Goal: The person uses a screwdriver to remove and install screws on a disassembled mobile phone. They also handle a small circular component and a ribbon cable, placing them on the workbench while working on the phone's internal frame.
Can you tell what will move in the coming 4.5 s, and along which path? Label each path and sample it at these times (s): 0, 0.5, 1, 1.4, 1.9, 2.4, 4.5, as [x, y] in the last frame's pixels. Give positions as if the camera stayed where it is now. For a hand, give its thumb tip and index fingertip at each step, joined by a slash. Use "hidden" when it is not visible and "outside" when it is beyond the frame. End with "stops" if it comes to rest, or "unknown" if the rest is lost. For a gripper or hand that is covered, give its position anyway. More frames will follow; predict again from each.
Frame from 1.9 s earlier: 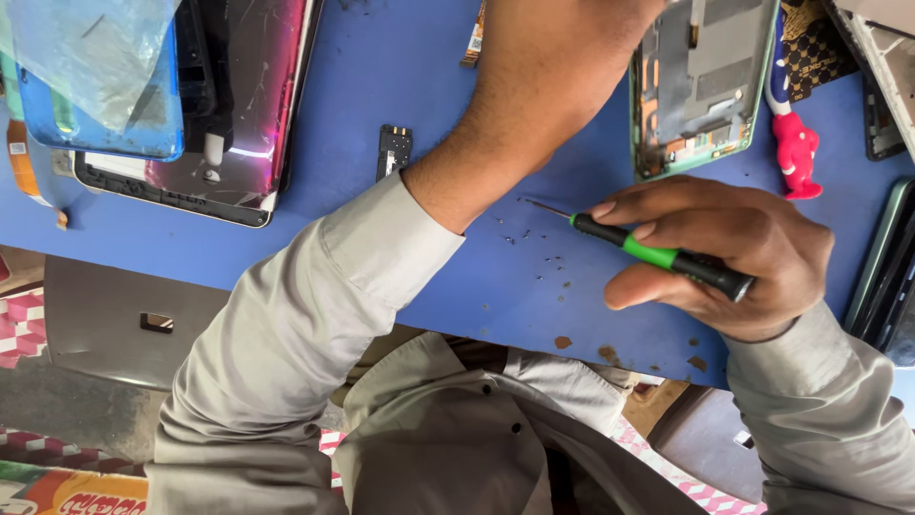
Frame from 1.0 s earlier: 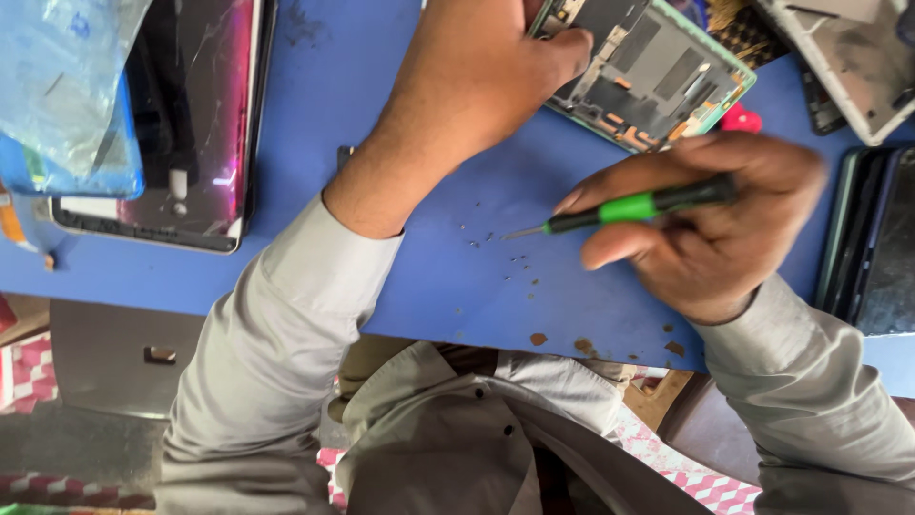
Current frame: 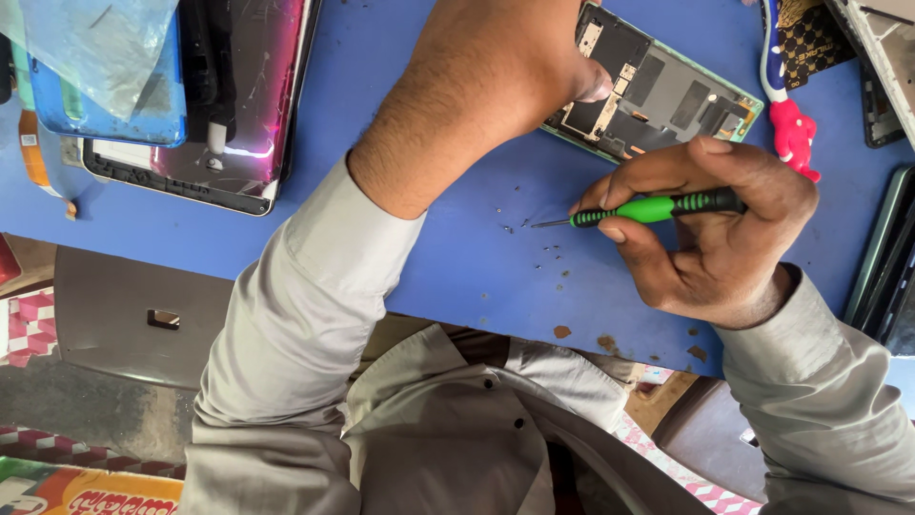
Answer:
opened phone with mint green frame: [650, 93] [663, 93] [662, 97] [659, 98] [658, 98] [657, 101] [650, 125]
left hand: [601, 84]/[580, 15] [607, 87]/[587, 12] [609, 91]/[592, 9] [606, 91]/[590, 12] [605, 91]/[589, 14] [605, 91]/[588, 16] [220, 154]/[264, 180]
right hand: [612, 206]/[701, 116] [605, 210]/[687, 124] [605, 210]/[680, 118] [610, 211]/[680, 114] [621, 207]/[697, 110] [600, 219]/[660, 131] unknown

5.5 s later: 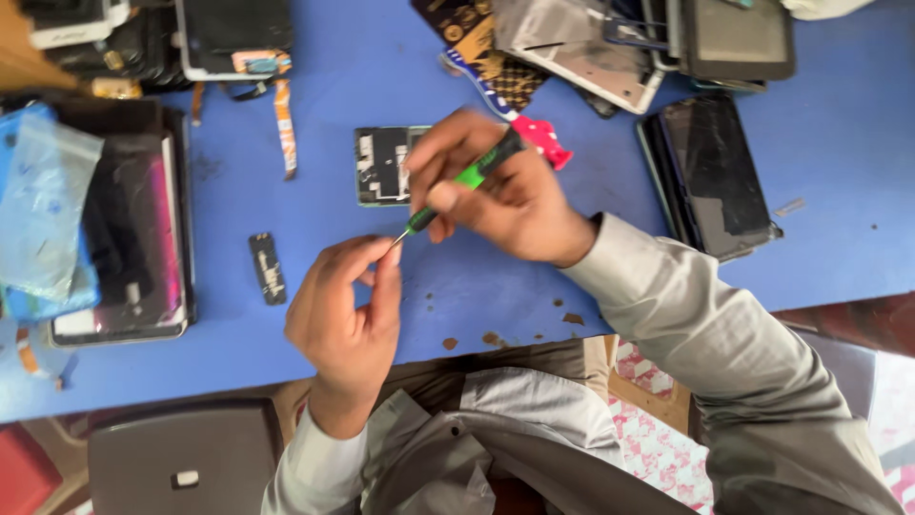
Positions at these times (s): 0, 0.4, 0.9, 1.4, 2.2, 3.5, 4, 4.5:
green and black screwdriver: [469, 177] [470, 216] [462, 218] [769, 301] [855, 288] [553, 401] [549, 394] [577, 357]
small round silver perforated speaker: hidden hidden hidden hidden [798, 250] hidden [473, 347] [497, 327]
left hand: [392, 242]/[381, 238] [372, 253]/[364, 250] [330, 274]/[332, 287] [274, 333]/[284, 337] [332, 341]/[330, 336] [487, 351]/[484, 327] [462, 355]/[452, 334] [480, 327]/[467, 314]
right hand: [436, 195]/[425, 165] [422, 249]/[410, 247] [430, 256]/[414, 232] [708, 297]/[698, 261] [786, 260]/[824, 257] [490, 344]/[505, 342] [506, 378]/[521, 337] [541, 347]/[548, 322]

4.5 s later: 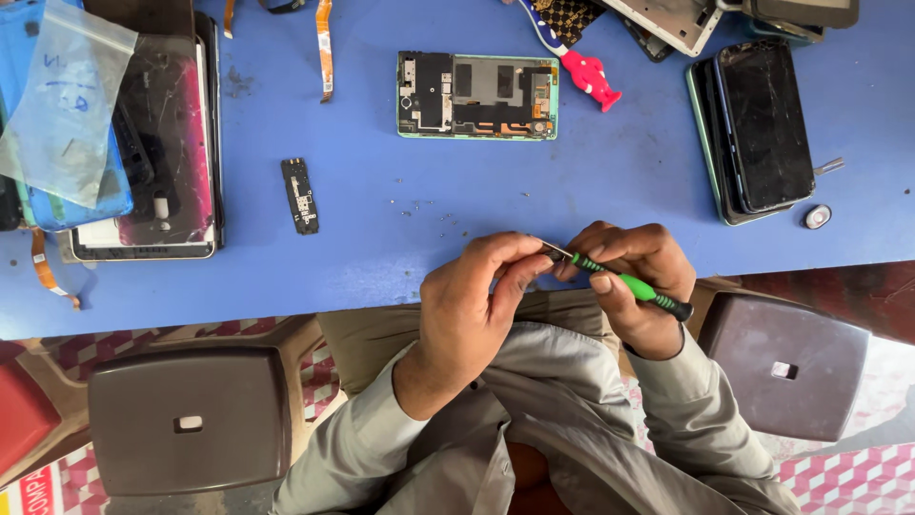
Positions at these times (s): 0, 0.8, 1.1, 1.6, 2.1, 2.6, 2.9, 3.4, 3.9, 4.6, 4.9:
green and black screwdriver: [636, 288] [643, 265] [635, 265] [636, 266] [644, 268] [646, 264] [647, 265] [651, 264] [901, 281] [828, 299] [658, 266]
small round silver perforated speaker: [553, 256] [568, 233] [566, 236] [566, 227] [563, 230] [566, 231] [568, 233] [567, 232] outside outside [716, 190]
black oval speaker: [816, 216] [816, 216] [816, 216] [816, 216] [816, 216] [816, 216] [816, 216] [816, 216] [816, 216] [748, 273] [600, 236]
left hand: [535, 256]/[526, 239] [548, 235]/[532, 203] [563, 243]/[564, 206] [559, 240]/[554, 223] [549, 239]/[516, 223] [555, 244]/[524, 204] [553, 242]/[526, 196] [543, 256]/[517, 202] [461, 294]/[451, 274] [561, 314]/[559, 297] [606, 256]/[588, 230]
right hand: [600, 277]/[604, 254] [601, 255]/[606, 236] [584, 257]/[602, 239] [584, 259]/[602, 241] [593, 265]/[608, 246] [597, 264]/[608, 242] [598, 266]/[607, 245] [613, 266]/[617, 248] [863, 250]/[879, 240] [725, 270]/[803, 267] [595, 240]/[629, 239]

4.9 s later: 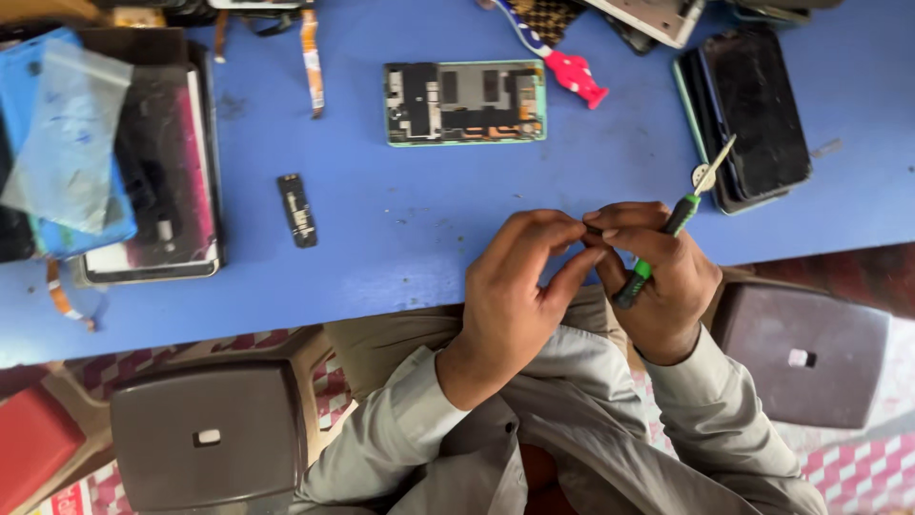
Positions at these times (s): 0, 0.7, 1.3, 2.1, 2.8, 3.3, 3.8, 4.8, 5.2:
green and black screwdriver: [650, 257] [656, 245] [643, 247] [647, 248] [675, 211] [639, 170] [613, 274] [664, 219] [676, 203]
small round silver perforated speaker: [703, 177] [594, 190] [569, 198] [584, 201] [601, 196] [580, 169] stops
black oval speaker: [592, 230] [552, 199] [562, 193] [578, 190] [567, 200] [547, 195] [567, 209] [578, 221] [570, 215]
left hand: [597, 250]/[577, 225] [537, 212]/[534, 188] [542, 206]/[533, 177] [557, 211]/[564, 175] [553, 218]/[543, 196] [529, 211]/[531, 185] [542, 223]/[548, 199] [559, 220]/[564, 216] [550, 216]/[562, 204]
right hand: [588, 235]/[619, 232] [694, 279]/[623, 218] [648, 267]/[613, 216] [621, 248]/[622, 218] [594, 204]/[642, 191] [586, 180]/[603, 155] [608, 305]/[591, 247] [678, 246]/[649, 198] [706, 244]/[651, 167]

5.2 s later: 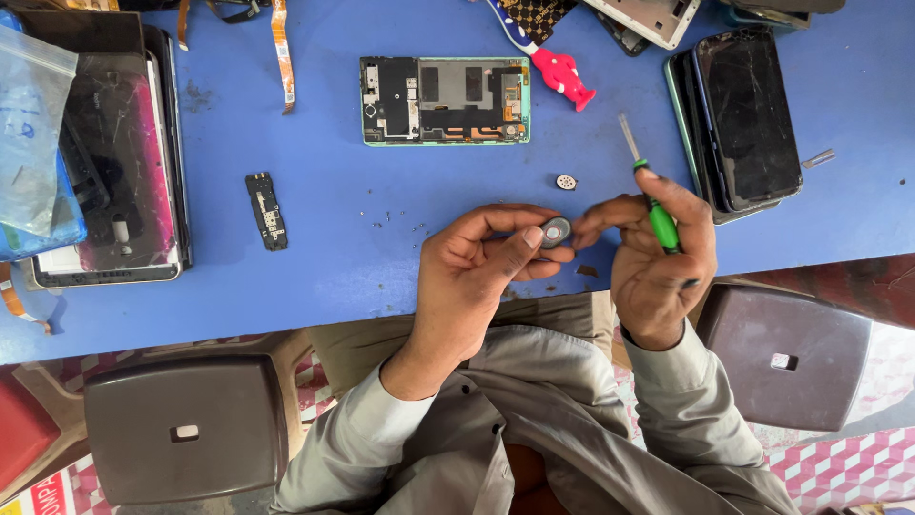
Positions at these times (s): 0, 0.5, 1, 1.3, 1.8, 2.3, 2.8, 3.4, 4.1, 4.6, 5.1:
green and black screwdriver: [663, 226] [632, 262] [644, 258] [639, 264] [632, 265] [646, 249] [680, 233] [681, 209] [653, 231] stops
black oval speaker: [553, 232] [550, 223] [557, 222] [556, 222] [559, 231] [564, 223] [608, 190] [626, 155] [596, 195] [588, 193] [595, 204]
left hand: [533, 233]/[546, 219] [534, 235]/[531, 208] [559, 255]/[554, 196] [550, 240]/[551, 211] [551, 245]/[558, 220] [546, 237]/[542, 192] [541, 226]/[537, 185] [571, 197]/[570, 191] [598, 189]/[616, 167] [576, 192]/[600, 156] [584, 212]/[607, 183]
right hand: [693, 272]/[639, 185] [677, 278]/[595, 234] [691, 269]/[612, 231] [682, 276]/[605, 238] [669, 270]/[602, 240] [693, 246]/[619, 228] [730, 226]/[660, 211] [716, 199]/[674, 185] [681, 223]/[634, 206] [687, 221]/[638, 204] [694, 221]/[642, 213]

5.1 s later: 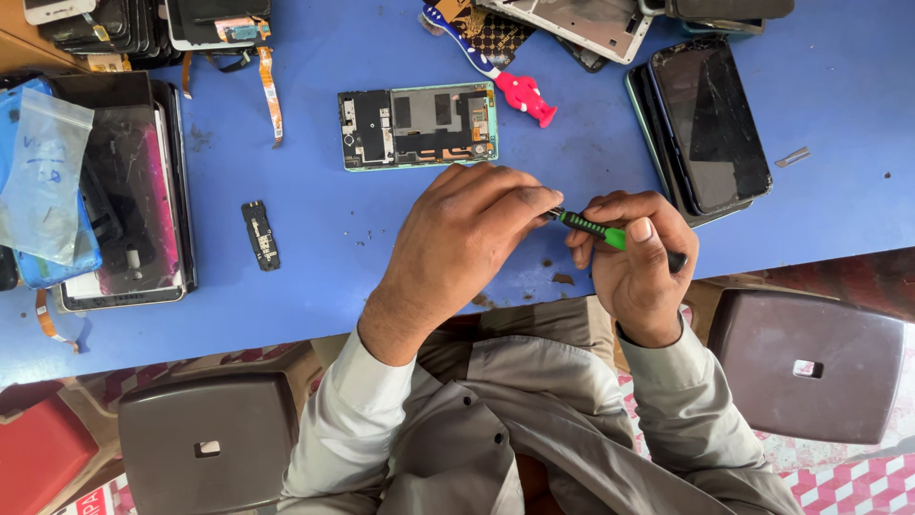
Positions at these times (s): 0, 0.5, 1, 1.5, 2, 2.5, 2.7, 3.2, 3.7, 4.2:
green and black screwdriver: [616, 237] [598, 237] [469, 243] [461, 236] [460, 236] [463, 235] stops
black oval speaker: [550, 213] [527, 197] [406, 230] [405, 223] [402, 224] stops
left hand: [539, 222]/[553, 193] [349, 226]/[327, 208] [294, 261]/[280, 255] [291, 263]/[279, 255] [295, 263]/[283, 256] [303, 253]/[284, 247] [326, 245]/[305, 234] [371, 230]/[348, 213] [368, 224]/[351, 223] [370, 228]/[354, 225]
right hand: [646, 225]/[603, 220] [566, 238]/[578, 220] [441, 247]/[445, 228] [438, 241]/[440, 219] [435, 241]/[437, 219] [437, 239]/[443, 223] stops

